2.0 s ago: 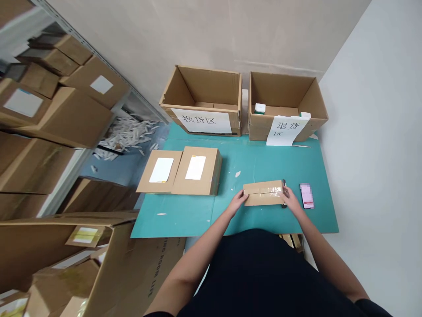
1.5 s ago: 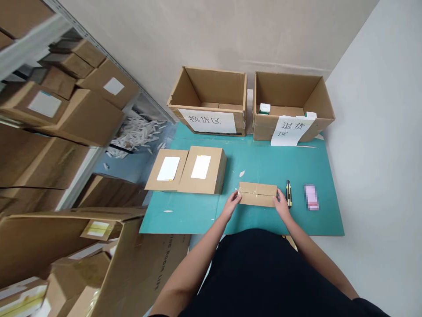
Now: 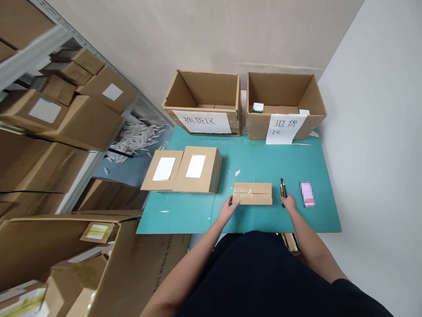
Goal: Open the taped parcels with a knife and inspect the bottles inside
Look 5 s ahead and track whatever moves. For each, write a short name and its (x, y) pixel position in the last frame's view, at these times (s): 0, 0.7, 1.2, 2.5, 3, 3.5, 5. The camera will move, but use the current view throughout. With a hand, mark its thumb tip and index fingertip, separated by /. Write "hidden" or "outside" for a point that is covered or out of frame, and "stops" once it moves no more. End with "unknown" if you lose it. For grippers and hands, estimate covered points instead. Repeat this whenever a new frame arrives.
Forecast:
yellow and black utility knife: (284, 192) (254, 191) (250, 195) (248, 194) (254, 195) (271, 194) (286, 200)
right hand: (280, 194)/(283, 195) (261, 197)/(257, 190) (259, 198)/(248, 193) (261, 195)/(248, 193) (267, 194)/(252, 193) (285, 196)/(270, 194) (290, 207)/(288, 197)

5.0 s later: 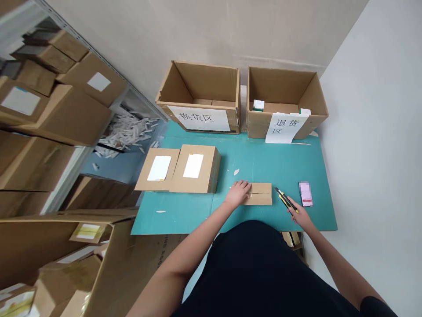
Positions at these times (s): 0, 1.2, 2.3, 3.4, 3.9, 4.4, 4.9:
yellow and black utility knife: (286, 201) (281, 204) (279, 205) (281, 209) (280, 206) (284, 202) (285, 203)
left hand: (249, 195)/(253, 186) (247, 193)/(251, 186) (246, 193)/(251, 186) (246, 192)/(251, 186) (246, 193)/(251, 187) (247, 193)/(252, 187) (253, 205)/(252, 195)
right hand: (289, 207)/(287, 197) (282, 208)/(282, 198) (281, 207)/(281, 198) (283, 213)/(281, 204) (281, 207)/(279, 198) (286, 205)/(283, 195) (286, 206)/(283, 196)

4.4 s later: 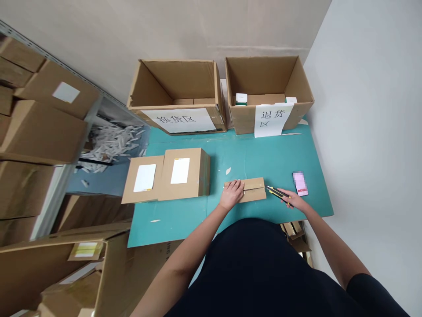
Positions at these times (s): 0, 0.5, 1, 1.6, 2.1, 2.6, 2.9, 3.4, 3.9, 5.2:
yellow and black utility knife: (278, 195) (279, 196) (279, 195) (279, 195) (278, 197) (279, 202) (278, 200) (282, 200) (278, 187) (259, 162)
left hand: (241, 191)/(245, 184) (247, 202)/(246, 192) (245, 201)/(247, 190) (247, 202)/(247, 190) (247, 202)/(247, 191) (246, 203)/(247, 191) (246, 203)/(248, 191) (246, 202)/(247, 191) (246, 201)/(249, 191) (249, 197)/(244, 183)
right hand: (280, 198)/(277, 188) (281, 199)/(277, 189) (281, 198)/(277, 188) (281, 197)/(277, 188) (280, 198)/(277, 190) (282, 204)/(278, 195) (280, 202)/(277, 193) (285, 203)/(282, 194) (279, 190)/(279, 181) (261, 165)/(261, 157)

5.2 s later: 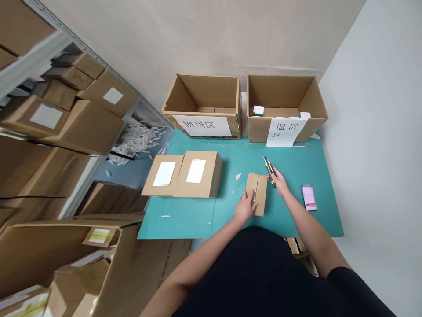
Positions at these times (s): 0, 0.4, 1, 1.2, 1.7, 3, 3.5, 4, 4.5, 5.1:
yellow and black utility knife: (270, 171) (280, 188) (283, 202) (281, 204) (284, 205) (286, 208) (286, 208) (286, 207) (286, 209) (285, 214)
left hand: (256, 204)/(252, 190) (251, 201)/(258, 190) (254, 203)/(260, 201) (257, 207)/(262, 198) (258, 208)/(263, 199) (254, 208)/(260, 197) (254, 199)/(258, 187) stops
right hand: (271, 174)/(272, 166) (281, 192)/(283, 184) (284, 206)/(285, 197) (282, 208)/(283, 198) (285, 209)/(286, 200) (288, 211)/(286, 201) (289, 211)/(287, 201) (289, 210)/(287, 200) (289, 211)/(286, 201) (288, 216)/(284, 207)

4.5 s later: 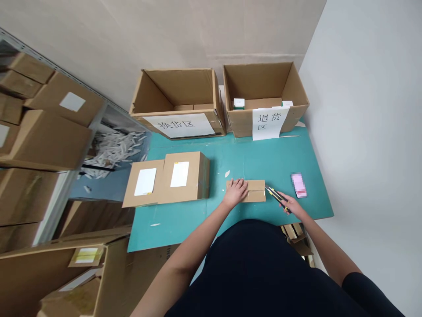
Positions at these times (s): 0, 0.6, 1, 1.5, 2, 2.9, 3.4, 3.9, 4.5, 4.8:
yellow and black utility knife: (278, 199) (277, 204) (278, 209) (281, 202) (274, 188) (272, 178) (272, 176) (276, 178) (275, 185) (259, 188)
left hand: (246, 190)/(248, 183) (246, 191)/(248, 184) (246, 191)/(249, 184) (246, 191)/(249, 183) (239, 194)/(233, 184) (233, 185)/(233, 180) (233, 184)/(232, 181) (234, 193)/(231, 182) (239, 198)/(234, 192) (239, 198)/(236, 194)
right hand: (280, 201)/(277, 191) (279, 206)/(276, 197) (280, 210)/(275, 202) (284, 205)/(282, 196) (272, 190)/(272, 192) (269, 181)/(269, 181) (269, 179)/(269, 179) (274, 182)/(273, 180) (273, 189)/(275, 187) (265, 196)/(259, 185)

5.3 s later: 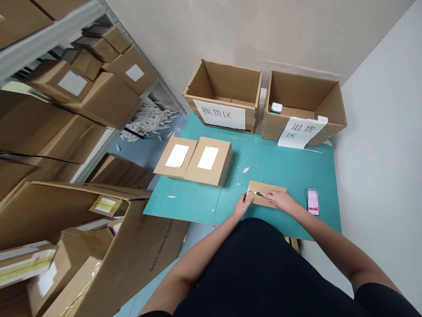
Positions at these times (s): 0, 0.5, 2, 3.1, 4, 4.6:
yellow and black utility knife: (263, 195) (263, 194) (263, 196) (288, 202) (302, 206) (293, 208)
left hand: (253, 197)/(250, 193) (253, 196)/(250, 192) (254, 196)/(250, 192) (253, 196)/(251, 192) (253, 198)/(246, 186) (261, 203)/(266, 192)
right hand: (269, 200)/(260, 193) (272, 199)/(259, 194) (271, 201)/(259, 194) (301, 207)/(285, 201) (304, 214)/(302, 203) (295, 211)/(294, 202)

